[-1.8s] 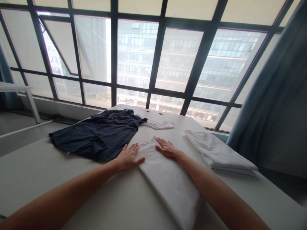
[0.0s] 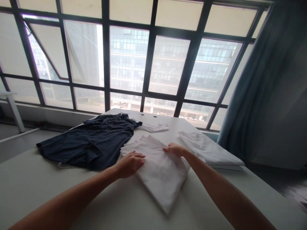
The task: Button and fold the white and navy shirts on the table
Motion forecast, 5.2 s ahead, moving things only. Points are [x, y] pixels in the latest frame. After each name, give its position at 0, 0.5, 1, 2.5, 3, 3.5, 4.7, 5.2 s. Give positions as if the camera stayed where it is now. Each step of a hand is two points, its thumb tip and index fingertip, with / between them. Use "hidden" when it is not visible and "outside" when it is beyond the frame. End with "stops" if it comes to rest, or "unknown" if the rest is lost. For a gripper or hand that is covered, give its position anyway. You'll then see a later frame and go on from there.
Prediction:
folded white shirt: [157, 166] [197, 134] hidden [215, 149] stops
navy short-sleeved shirt: [92, 141] [92, 141] [92, 141] [129, 179] [126, 174] [138, 168] [144, 163] [144, 162]
left hand: [145, 165]/[148, 166] [138, 162]/[140, 157] [138, 162]/[140, 156] unknown
right hand: [163, 150]/[167, 151] [200, 118]/[201, 119] unknown

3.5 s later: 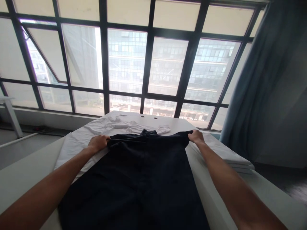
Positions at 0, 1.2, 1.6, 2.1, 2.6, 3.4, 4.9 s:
navy short-sleeved shirt: [140, 174] [146, 171] [147, 168] [144, 167] [153, 180] [147, 185] [145, 185]
left hand: [110, 140]/[111, 142] [120, 173]/[121, 172] [101, 172]/[111, 170] [101, 172]/[112, 170] [94, 165]/[103, 161] [108, 151]/[109, 147] [137, 178]/[136, 172]
right hand: [185, 134]/[185, 133] [162, 189]/[157, 186] [192, 174]/[183, 164] [184, 162]/[184, 163] [211, 152]/[201, 158] [186, 156]/[185, 155] [164, 172]/[168, 170]

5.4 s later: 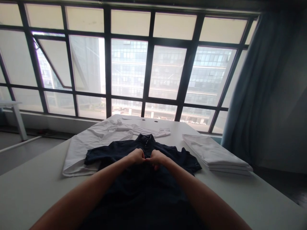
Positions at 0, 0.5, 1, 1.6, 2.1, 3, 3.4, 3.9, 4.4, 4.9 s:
navy short-sleeved shirt: [145, 180] [145, 187] [145, 188] [146, 192] [145, 192] [145, 193] [145, 193] [146, 188] stops
right hand: [142, 162]/[150, 164] [143, 158]/[149, 162] [149, 156]/[149, 159] [147, 161]/[147, 160] [146, 161]/[147, 161] [149, 160]/[149, 162] [149, 161]/[149, 161] [147, 157]/[149, 156] [148, 154]/[148, 153] [148, 154]/[146, 156]

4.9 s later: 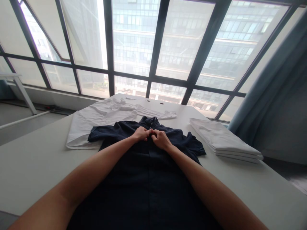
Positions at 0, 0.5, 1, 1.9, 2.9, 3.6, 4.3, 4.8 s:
navy short-sleeved shirt: [149, 166] [149, 166] [149, 166] [149, 167] [150, 168] [149, 159] stops
right hand: [153, 135]/[150, 136] [153, 133]/[152, 135] [154, 133]/[154, 134] [154, 132]/[154, 136] [158, 133]/[159, 130] [155, 120]/[157, 125] [162, 122]/[162, 114] [164, 122]/[160, 120]

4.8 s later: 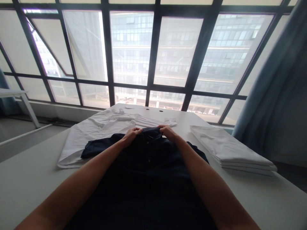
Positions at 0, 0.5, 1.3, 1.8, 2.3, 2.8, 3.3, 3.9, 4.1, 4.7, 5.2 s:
left hand: [142, 130]/[142, 131] [141, 136]/[142, 131] [140, 129]/[139, 127] [142, 130]/[140, 129] [140, 134]/[139, 132] [140, 127]/[138, 120] [148, 128]/[151, 127] [151, 139]/[153, 138] [150, 139]/[152, 138] [148, 141]/[149, 138] [138, 139]/[143, 132]
right hand: [161, 133]/[157, 131] [163, 131]/[162, 127] [166, 139]/[160, 134] [165, 132]/[162, 126] [164, 130]/[162, 125] [166, 132]/[162, 124] unknown

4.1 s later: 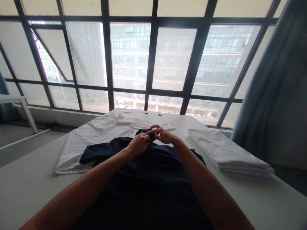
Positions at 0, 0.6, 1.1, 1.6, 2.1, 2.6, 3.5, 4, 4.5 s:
navy short-sleeved shirt: [146, 180] [146, 180] [146, 178] [146, 175] [145, 174] [146, 176] [153, 166] stops
left hand: [148, 143]/[150, 141] [146, 145]/[148, 142] [137, 143]/[141, 136] [142, 133]/[140, 130] [138, 130]/[136, 125] [128, 136]/[127, 135] unknown
right hand: [155, 137]/[147, 135] [154, 138]/[153, 138] [163, 134]/[159, 134] [160, 139]/[161, 135] [163, 142]/[162, 138] [176, 145]/[178, 145] [189, 137]/[190, 137] [187, 146]/[190, 147] [201, 140]/[204, 137]

